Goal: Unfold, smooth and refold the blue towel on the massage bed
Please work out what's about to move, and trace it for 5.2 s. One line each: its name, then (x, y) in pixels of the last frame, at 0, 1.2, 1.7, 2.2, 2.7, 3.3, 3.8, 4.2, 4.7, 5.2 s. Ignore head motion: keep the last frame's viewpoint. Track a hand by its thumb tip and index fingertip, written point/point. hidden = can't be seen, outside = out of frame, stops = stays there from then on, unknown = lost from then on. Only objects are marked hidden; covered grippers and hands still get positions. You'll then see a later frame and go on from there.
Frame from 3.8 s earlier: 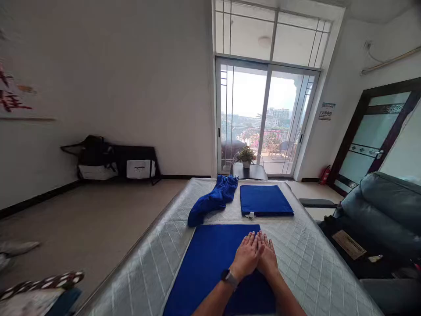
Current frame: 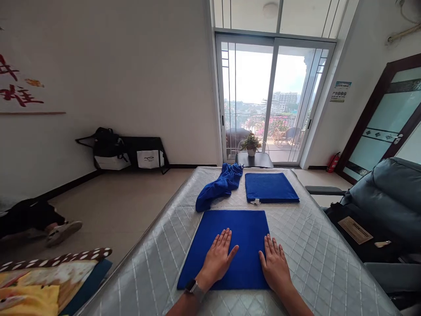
left hand: (235, 250)/(232, 232) (268, 300)/(267, 267) (201, 292)/(197, 266) unknown
right hand: (260, 253)/(264, 238) (263, 278)/(262, 261) (263, 276)/(267, 257) (261, 264)/(264, 247) (262, 260)/(260, 245) (260, 253)/(263, 238) (259, 239)/(262, 226) (259, 239)/(262, 226) (259, 238)/(262, 226) (257, 221)/(260, 212)

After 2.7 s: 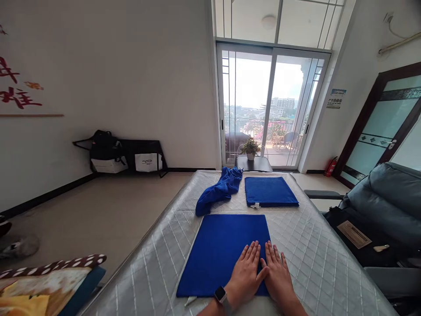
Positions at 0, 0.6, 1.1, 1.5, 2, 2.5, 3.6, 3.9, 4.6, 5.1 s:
left hand: (265, 269)/(263, 245) (206, 266)/(199, 245) (237, 255)/(230, 238) (253, 246)/(248, 231) (209, 242)/(202, 229) (210, 242)/(203, 228) (231, 223)/(228, 214) (218, 223)/(214, 214) (242, 219)/(238, 211) (249, 224)/(245, 215)
right hand: (264, 265)/(262, 250) (262, 257)/(265, 242) (261, 243)/(263, 231) (261, 243)/(263, 230) (260, 243)/(264, 230) (259, 225)/(262, 216) stops

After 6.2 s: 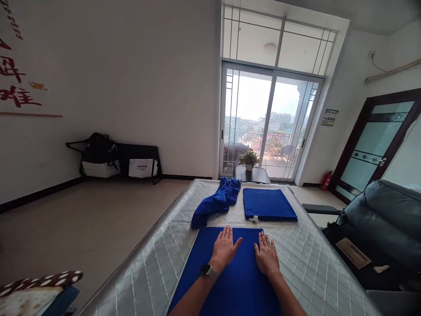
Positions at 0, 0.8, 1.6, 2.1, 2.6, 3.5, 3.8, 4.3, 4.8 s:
left hand: (240, 239)/(232, 228) (228, 250)/(222, 237) (209, 250)/(200, 238) (213, 249)/(204, 234) (255, 267)/(251, 248) (201, 268)/(197, 252) (201, 270)/(197, 253) (247, 279)/(246, 256) (231, 279)/(229, 257)
right hand: (256, 246)/(260, 234) (257, 246)/(260, 234) (258, 247)/(261, 235) (258, 257)/(261, 244) (258, 258)/(260, 244) (259, 256)/(261, 243) (261, 268)/(264, 252) (262, 274)/(264, 257) (262, 274)/(264, 256)

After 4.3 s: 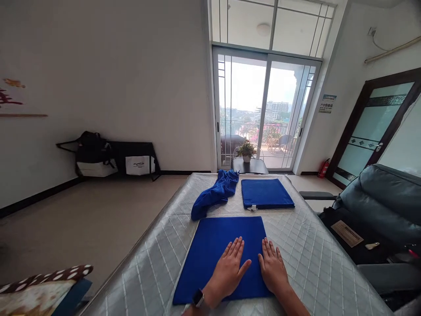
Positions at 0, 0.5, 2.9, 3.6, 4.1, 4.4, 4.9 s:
left hand: (246, 263)/(245, 242) (232, 263)/(229, 244) unknown
right hand: (260, 257)/(262, 242) (261, 257)/(262, 242) (258, 257)/(261, 242) (259, 257)/(261, 242) (258, 255)/(261, 240) (255, 239)/(259, 227) (256, 240)/(259, 228)

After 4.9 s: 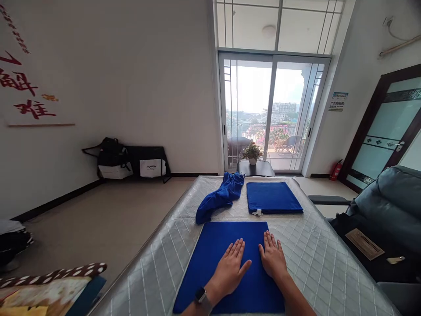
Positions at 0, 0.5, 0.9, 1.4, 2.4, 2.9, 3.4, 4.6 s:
left hand: (247, 263)/(246, 243) (237, 250)/(232, 235) (211, 249)/(206, 235) (211, 247)/(204, 235) (248, 235)/(244, 223) (217, 232)/(213, 222) (217, 231)/(213, 222) (231, 234)/(229, 223)
right hand: (261, 248)/(264, 235) (261, 247)/(264, 234) (260, 247)/(264, 234) (259, 234)/(262, 223) stops

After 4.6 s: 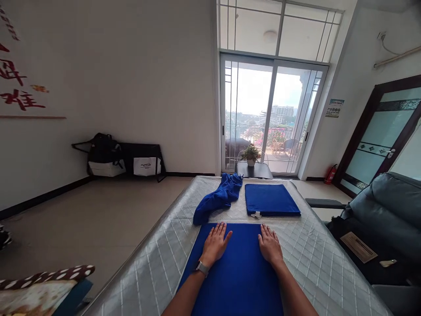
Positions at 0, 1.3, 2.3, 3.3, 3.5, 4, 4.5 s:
left hand: (230, 235)/(228, 225) (219, 234)/(212, 223) (216, 247)/(210, 233) (210, 244)/(201, 233) (225, 250)/(219, 235) (250, 263)/(247, 244) (207, 260)/(200, 244)

